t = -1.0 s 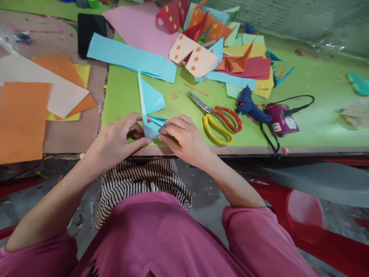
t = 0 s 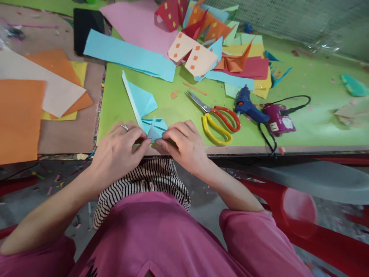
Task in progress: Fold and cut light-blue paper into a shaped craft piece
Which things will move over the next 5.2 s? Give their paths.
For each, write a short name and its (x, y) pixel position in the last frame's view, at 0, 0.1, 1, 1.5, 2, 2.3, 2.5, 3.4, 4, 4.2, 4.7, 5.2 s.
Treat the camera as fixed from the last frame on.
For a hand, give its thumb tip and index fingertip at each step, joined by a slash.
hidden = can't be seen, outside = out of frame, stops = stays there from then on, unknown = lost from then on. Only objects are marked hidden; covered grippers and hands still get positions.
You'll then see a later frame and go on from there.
light-blue folded paper craft: (145, 115) (144, 115) (143, 111) (142, 110) (143, 111) (143, 111) (143, 111) (143, 120) (139, 107) (143, 93) (141, 99) (140, 102)
left hand: (148, 138)/(143, 142) (147, 137)/(142, 140) (144, 138)/(141, 140) (140, 132)/(135, 134) (140, 133)/(140, 120) (140, 134)/(141, 120) (141, 134)/(142, 120) (143, 160)/(148, 141) (158, 82)/(154, 89) (164, 73)/(156, 81) (165, 83)/(157, 87) (163, 89)/(158, 90)
right hand: (158, 140)/(162, 141) (157, 139)/(163, 140) (156, 139)/(156, 133) (154, 134)/(158, 134) (155, 134)/(156, 131) (157, 136)/(152, 130) (157, 137)/(152, 132) (153, 158)/(156, 146) (163, 97)/(165, 112) (165, 81)/(171, 96) (165, 90)/(169, 102) (163, 97)/(165, 101)

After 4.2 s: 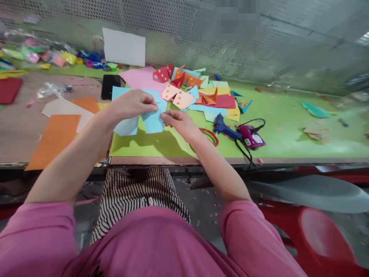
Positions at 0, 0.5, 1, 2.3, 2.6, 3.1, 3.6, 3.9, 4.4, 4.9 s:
light-blue folded paper craft: (144, 120) (143, 124) (142, 126) (141, 125) (143, 123) (142, 124) (149, 113) (139, 99) (146, 136) (144, 135)
left hand: (157, 109)/(153, 113) (158, 114)/(154, 116) (157, 117)/(154, 118) (158, 116)/(152, 119) (159, 115)/(153, 117) (156, 118)/(151, 121) (129, 104)/(127, 96) (125, 105)/(124, 106) (140, 147)/(144, 145) (140, 153)/(140, 154)
right hand: (158, 113)/(163, 122) (158, 118)/(162, 125) (157, 122)/(160, 125) (161, 117)/(162, 126) (155, 123)/(160, 130) (159, 119)/(163, 126) (171, 109)/(171, 112) (166, 112)/(164, 109) (156, 146)/(150, 142) (153, 151)/(153, 152)

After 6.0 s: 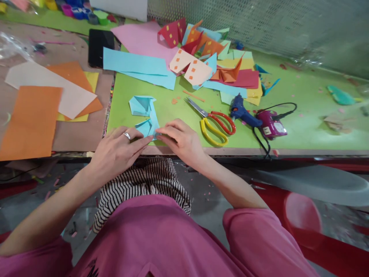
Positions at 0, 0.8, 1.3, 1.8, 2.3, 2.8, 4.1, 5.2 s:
light-blue folded paper craft: (146, 117) (149, 118) (149, 118) (149, 119) (162, 129) (150, 85) (152, 97) (148, 108)
left hand: (145, 145)/(152, 137) (142, 147)/(151, 139) (145, 151)/(153, 140) (164, 164)/(157, 141) (129, 114)/(124, 118) (126, 76)/(116, 85) (127, 77)/(122, 87) (136, 88)/(131, 88)
right hand: (158, 136)/(155, 132) (163, 141)/(155, 137) (163, 143)/(155, 137) (169, 142)/(159, 130) (176, 132)/(181, 85) (186, 69)/(176, 74) (170, 84)/(171, 83) (149, 98)/(156, 104)

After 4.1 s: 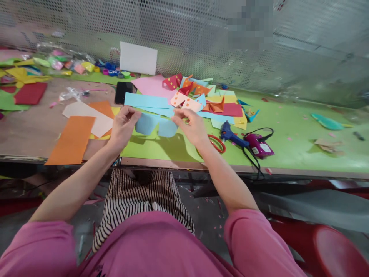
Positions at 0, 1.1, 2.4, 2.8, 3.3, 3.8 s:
light-blue folded paper craft: (156, 123) (153, 130) (154, 138) (165, 135) (169, 135) (162, 123)
left hand: (141, 111)/(137, 117) (146, 119)/(143, 118) (137, 116)/(144, 127) (152, 127)/(147, 132) (157, 124)/(155, 123) (151, 117)/(148, 112)
right hand: (168, 115)/(170, 114) (154, 124)/(159, 128) (152, 129)/(158, 135) (159, 124)/(165, 128) (161, 127)/(166, 128) (173, 119)/(173, 120)

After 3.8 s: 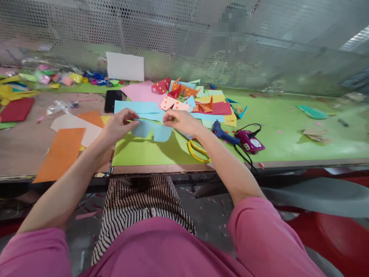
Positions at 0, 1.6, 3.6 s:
light-blue folded paper craft: (152, 129) (151, 115) hidden
left hand: (140, 123)/(137, 119) (146, 151)/(144, 150) unknown
right hand: (163, 124)/(163, 124) (197, 153)/(194, 152) (227, 130)/(229, 130)

